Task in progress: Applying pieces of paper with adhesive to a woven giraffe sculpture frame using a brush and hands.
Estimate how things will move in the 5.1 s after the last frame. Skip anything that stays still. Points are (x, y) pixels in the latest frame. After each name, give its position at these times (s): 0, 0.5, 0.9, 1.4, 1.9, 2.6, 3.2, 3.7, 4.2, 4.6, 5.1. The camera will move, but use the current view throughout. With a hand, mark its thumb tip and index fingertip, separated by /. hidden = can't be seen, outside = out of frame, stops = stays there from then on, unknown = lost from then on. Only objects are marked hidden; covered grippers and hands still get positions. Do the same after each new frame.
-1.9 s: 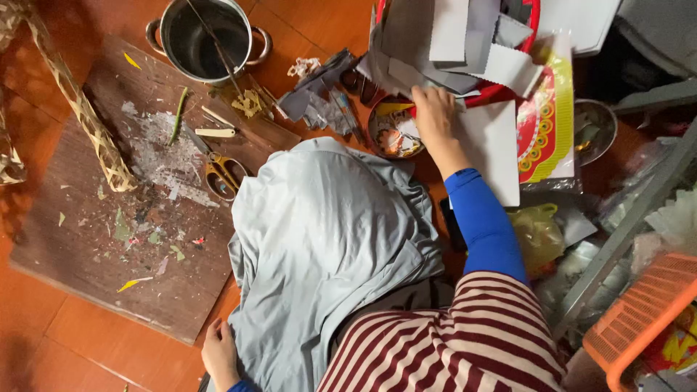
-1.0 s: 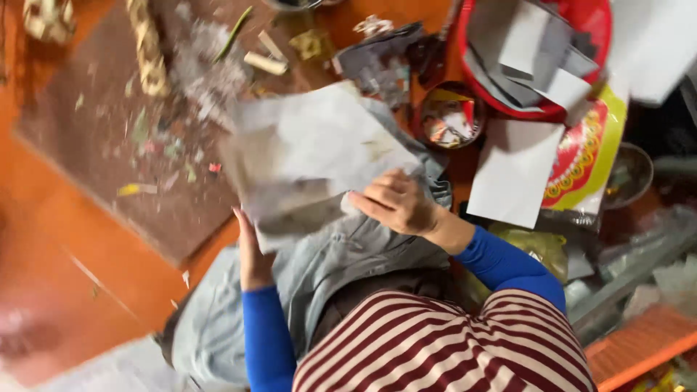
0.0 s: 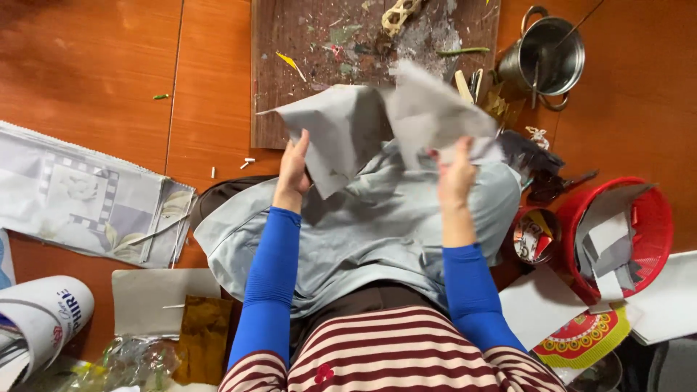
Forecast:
stack of patterned paper sheets: (332, 131) (298, 101) (325, 90) (299, 89) (308, 90) (315, 78) (312, 85) (317, 81) (279, 94) (308, 49) (308, 49)
notched paper scrap: (436, 114) (464, 123) (472, 128) (542, 131) (567, 160) (546, 146) stops
single leaf-print paper sheet: hidden hidden hidden hidden hidden hidden hidden (318, 81) (319, 93) (329, 161) (349, 122)
left hand: (304, 131)/(310, 123) (287, 128)/(276, 110) (301, 120)/(293, 99) (266, 126)/(252, 108) (275, 133)/(263, 111) (293, 121)/(289, 111) (286, 116)/(288, 106) (297, 118)/(289, 107) (283, 113)/(275, 106) (299, 183)/(320, 170) (278, 156)/(281, 134)
right hand: (469, 139)/(450, 140) (503, 146)/(484, 138) (497, 144)/(488, 132) (524, 158)/(503, 151) (519, 173)/(542, 153) (307, 180)/(296, 153) (361, 300)/(355, 278) (313, 135)/(312, 133) (322, 146)/(320, 141) (356, 114)/(375, 60) (411, 107)/(410, 109)

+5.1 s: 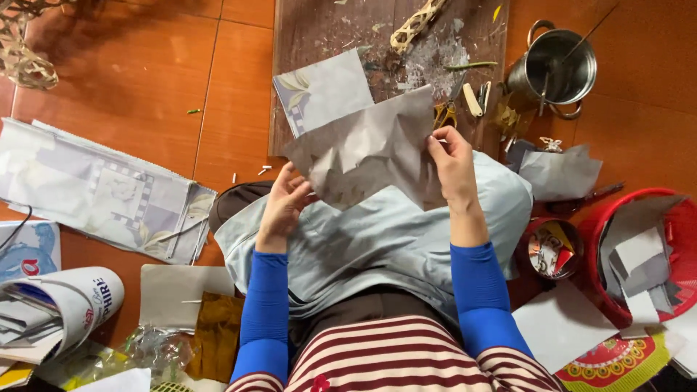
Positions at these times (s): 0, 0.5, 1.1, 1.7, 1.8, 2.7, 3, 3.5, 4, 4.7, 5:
single leaf-print paper sheet: (368, 150) (370, 156) (364, 187) (354, 159) (360, 168) (342, 144) (342, 142) (345, 127) (337, 126) (358, 150) (369, 145)
yellow-handled scissors: (445, 111) (445, 111) (445, 111) (445, 111) (445, 111) (443, 113) (438, 113) (465, 133) (413, 200) (404, 210) (400, 207)
left hand: (302, 179)/(307, 159) (305, 170)/(290, 149) (318, 200)/(325, 176) (345, 177)/(350, 169) (348, 184)/(355, 179) (336, 180)/(336, 178) (335, 177)/(335, 176) (336, 166)/(338, 159) (322, 163)/(332, 161) (329, 185)/(336, 189) (340, 185)/(350, 187)
right hand: (428, 138)/(426, 140) (439, 143)/(444, 132) (403, 190)/(404, 181) (380, 170)/(370, 161) (376, 168)/(370, 160) (420, 121)/(441, 104) (429, 120)/(457, 99) (443, 152)/(445, 122) (413, 219)/(392, 188) (393, 222)/(392, 206) (389, 215)/(384, 201)

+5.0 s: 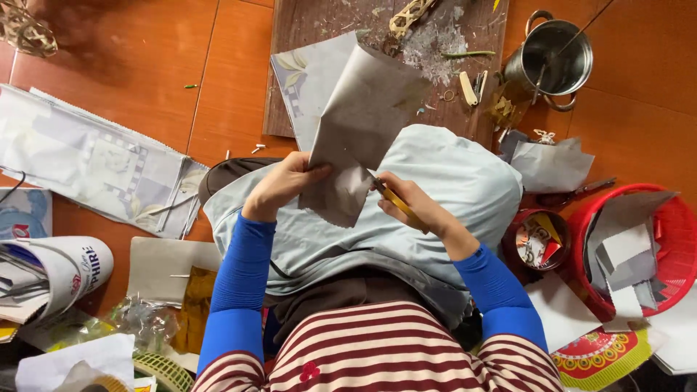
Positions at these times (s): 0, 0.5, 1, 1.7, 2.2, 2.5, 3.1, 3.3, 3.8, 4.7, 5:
single leaf-print paper sheet: (362, 131) (353, 124) (371, 131) (422, 131) (436, 111) (441, 120) (434, 95) (369, 109) (338, 133) (359, 144) (342, 135)
yellow-handled scissors: (390, 196) (383, 161) (376, 128) (408, 171) (423, 168) (427, 167) (432, 146) (445, 100) (463, 132) stops
left hand: (330, 171)/(340, 173) (350, 176)/(359, 177) (355, 153)/(359, 147) (395, 138)/(395, 135) (407, 117)/(400, 127) (413, 124)/(411, 125) (415, 110)/(412, 103) (353, 135)/(357, 128) (330, 156)/(330, 146) (310, 147)/(307, 137) (301, 150)/(296, 140)
right hand: (378, 204)/(374, 190) (386, 168)/(366, 173) (372, 176)/(362, 166) (393, 155)/(386, 174) (406, 151)/(398, 152) (413, 140)/(407, 162) (440, 119)/(434, 122) (443, 111)/(436, 110) (392, 156)/(396, 143) (418, 139)/(420, 140) (530, 114)/(539, 103)

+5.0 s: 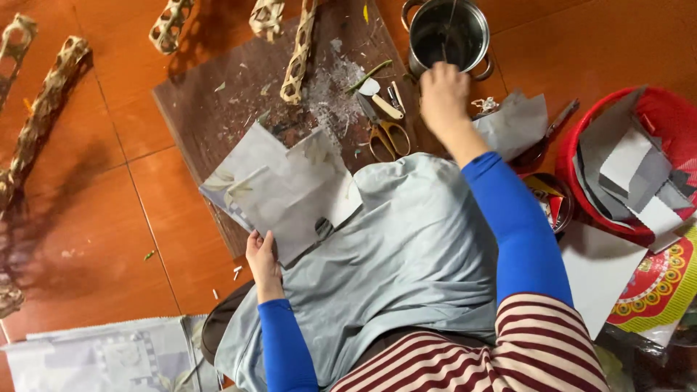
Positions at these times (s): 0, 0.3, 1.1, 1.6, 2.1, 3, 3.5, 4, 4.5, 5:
single leaf-print paper sheet: (296, 196) (287, 194) (292, 200) (290, 199) (295, 195) (291, 186) (283, 183) (266, 174) stops
steel glue pot: (449, 36) (449, 36) (449, 36) (451, 42) (410, 6) (368, 33) stops
wooden stick glue brush: (449, 27) (469, 42) (506, 34) (440, 11) (440, 11) (440, 11) (384, 64) (371, 80) (342, 89) (342, 89)
light blue cloth: (376, 267) (376, 267) (376, 267) (376, 267) (376, 267) (376, 267) (376, 267) (376, 267) (362, 258) (361, 253)
left hand: (270, 231)/(262, 225) (265, 234)/(258, 230) (265, 240)/(260, 236) (271, 236)/(264, 232) (276, 236)/(267, 229) (274, 231)/(268, 224) (267, 228)/(263, 224) (249, 219)/(221, 218) (348, 209)/(336, 192) (343, 210)/(336, 215)
right hand: (429, 88)/(430, 74) (498, 50)/(495, 55) (470, 35)/(480, 23) (490, 72)/(491, 82) (435, 45)/(429, 41) (395, 58)/outside (420, 72)/(408, 49) (395, 96)/(392, 92) (357, 157)/(351, 150) (353, 188)/(363, 177)

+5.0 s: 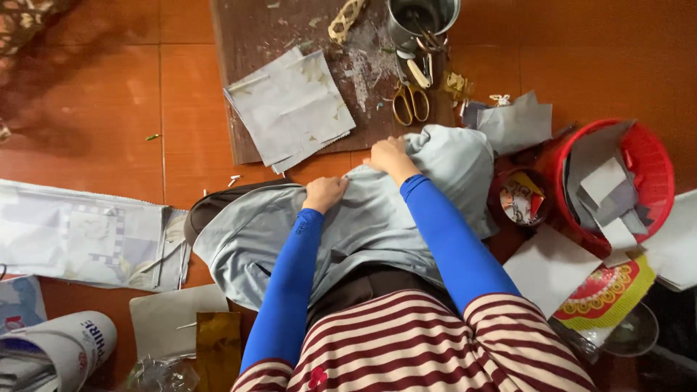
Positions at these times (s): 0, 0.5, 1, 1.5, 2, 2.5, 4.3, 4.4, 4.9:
single leaf-print paper sheet: (292, 109) (292, 109) (281, 112) (283, 106) (270, 112) stops
wooden stick glue brush: (427, 35) (427, 35) (410, 22) (322, 84) (260, 92) (258, 99) (314, 111) (317, 113) (309, 110)
light blue cloth: (354, 223) (352, 225) (338, 228) (338, 228) (323, 225) (314, 229) (346, 213) (344, 218) (335, 214)
left hand: (348, 179)/(338, 183) (335, 178)/(329, 181) (259, 159)/(248, 153) (274, 154)/(258, 159) (236, 195)/(217, 196) (188, 221)/(181, 226) (318, 282)/(327, 267) (311, 285)/(319, 276) unknown
right hand: (364, 161)/(375, 155) (364, 154)/(371, 149) (447, 49)/(450, 45) (395, 132)/(387, 124) (332, 140)/(327, 115) (333, 137)/(325, 112) (325, 160)/(313, 132) (327, 162)/(315, 132) (321, 158)/(311, 130)

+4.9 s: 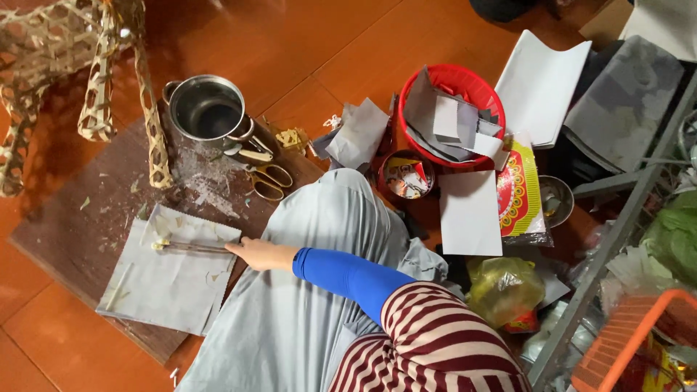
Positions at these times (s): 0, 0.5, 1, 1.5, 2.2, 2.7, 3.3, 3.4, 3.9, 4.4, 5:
single leaf-print paper sheet: (174, 270) (174, 270) (173, 255) (179, 253) (179, 248) (176, 251) (181, 246) (179, 245) (178, 254) (183, 273) (180, 255)
wooden stick glue brush: (194, 248) (187, 238) (188, 238) (174, 227) (205, 234) (236, 227) (223, 227) (237, 235) (188, 202) (228, 128) (213, 209)
light blue cloth: (305, 287) (298, 291) (290, 296) stops
right hand: (251, 258)/(224, 246) (247, 249)/(219, 238) (242, 248)/(215, 235) (232, 232)/(202, 220) (245, 231)/(239, 224) (281, 225)/(279, 223) (258, 224)/(257, 219) (269, 229)/(266, 225) (222, 207)/(223, 204) (253, 135)/(256, 137) (257, 222)/(247, 227)

